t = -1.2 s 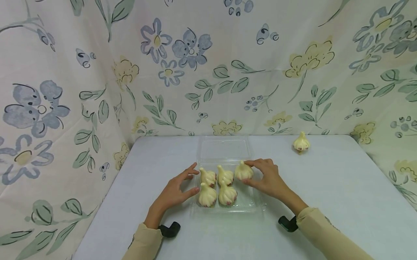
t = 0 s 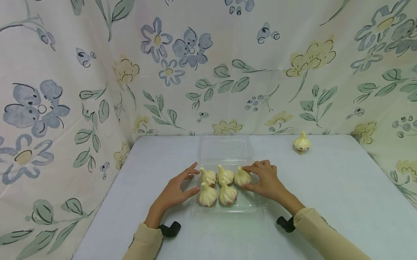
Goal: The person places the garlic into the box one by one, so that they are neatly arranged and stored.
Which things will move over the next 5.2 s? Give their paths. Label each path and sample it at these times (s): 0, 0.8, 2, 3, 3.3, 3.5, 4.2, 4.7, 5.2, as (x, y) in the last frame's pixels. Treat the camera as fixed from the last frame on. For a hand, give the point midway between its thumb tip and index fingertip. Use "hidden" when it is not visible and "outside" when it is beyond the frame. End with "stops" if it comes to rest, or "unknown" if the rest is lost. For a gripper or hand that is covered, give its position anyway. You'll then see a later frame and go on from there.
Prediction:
right hand: (242, 179) (242, 180) (243, 179) (244, 178) (245, 176) (246, 175) (251, 172) (260, 167) (268, 165)

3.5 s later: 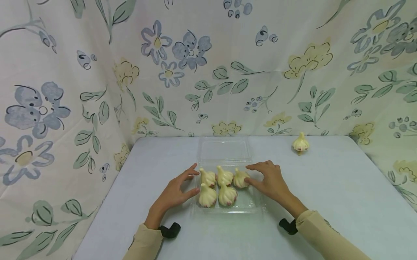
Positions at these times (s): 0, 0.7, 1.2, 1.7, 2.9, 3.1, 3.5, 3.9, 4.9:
right hand: (245, 175) (251, 173) (259, 168) (267, 165) (295, 155) (299, 153) (302, 152) (304, 148) (301, 142)

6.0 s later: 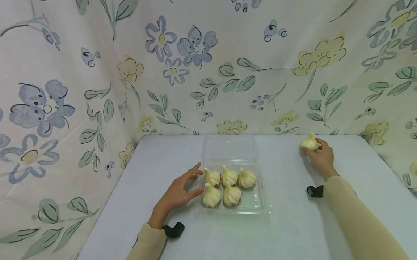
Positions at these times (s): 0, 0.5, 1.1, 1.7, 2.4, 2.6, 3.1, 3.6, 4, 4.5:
white garlic bulb: (310, 143) (310, 143) (306, 144) (305, 146) (302, 148) (300, 149) (296, 151) (292, 154) (289, 157) (285, 158)
right hand: (311, 144) (311, 143) (308, 144) (307, 146) (304, 148) (303, 148) (298, 152) (294, 155) (291, 158) (288, 159)

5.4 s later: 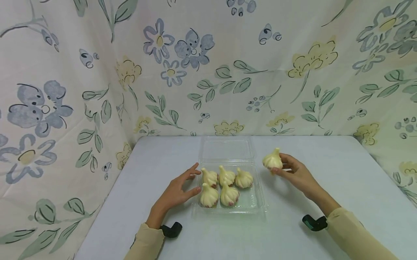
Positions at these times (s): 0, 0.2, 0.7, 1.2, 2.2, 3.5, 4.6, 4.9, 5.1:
white garlic bulb: (272, 160) (270, 161) (266, 164) (258, 172) (250, 186) (247, 195) stops
right hand: (274, 162) (272, 163) (268, 167) (259, 175) (252, 189) (246, 197) (249, 178) (260, 161) (260, 158)

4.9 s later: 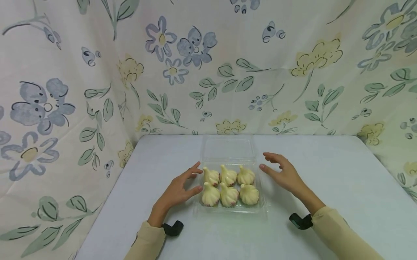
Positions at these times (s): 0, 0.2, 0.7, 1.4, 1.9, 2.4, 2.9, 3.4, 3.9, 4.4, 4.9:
right hand: (262, 161) (262, 158) (258, 152) (253, 149) (253, 148) (252, 145) (253, 144) (255, 144) (256, 144) (257, 148) (259, 155)

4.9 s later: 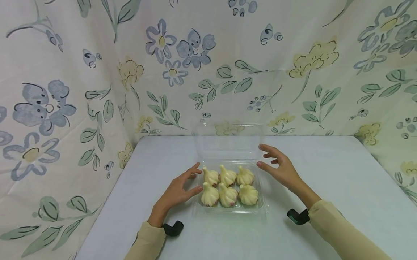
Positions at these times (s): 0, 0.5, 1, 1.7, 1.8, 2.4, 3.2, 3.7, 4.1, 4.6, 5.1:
white garlic bulb: (245, 176) (245, 176) (245, 176) (245, 176) (245, 176) (245, 176) (245, 175) (244, 172) (244, 168) stops
white garlic bulb: (248, 194) (248, 194) (248, 194) (248, 194) (248, 194) (248, 194) (249, 193) (248, 189) (247, 185) (247, 182) (247, 182)
clear plastic clamshell box: (229, 183) (230, 184) (229, 184) (229, 184) (229, 185) (230, 186) (230, 184) (229, 180) (229, 177) stops
left hand: (201, 178) (202, 181) (201, 179) (199, 181) (197, 180) (195, 172) (200, 183) (200, 180) (200, 177) stops
right hand: (258, 155) (260, 161) (262, 169) (264, 172) (264, 173) (265, 178) (260, 187) (258, 183) (258, 180) (258, 178) (263, 181)

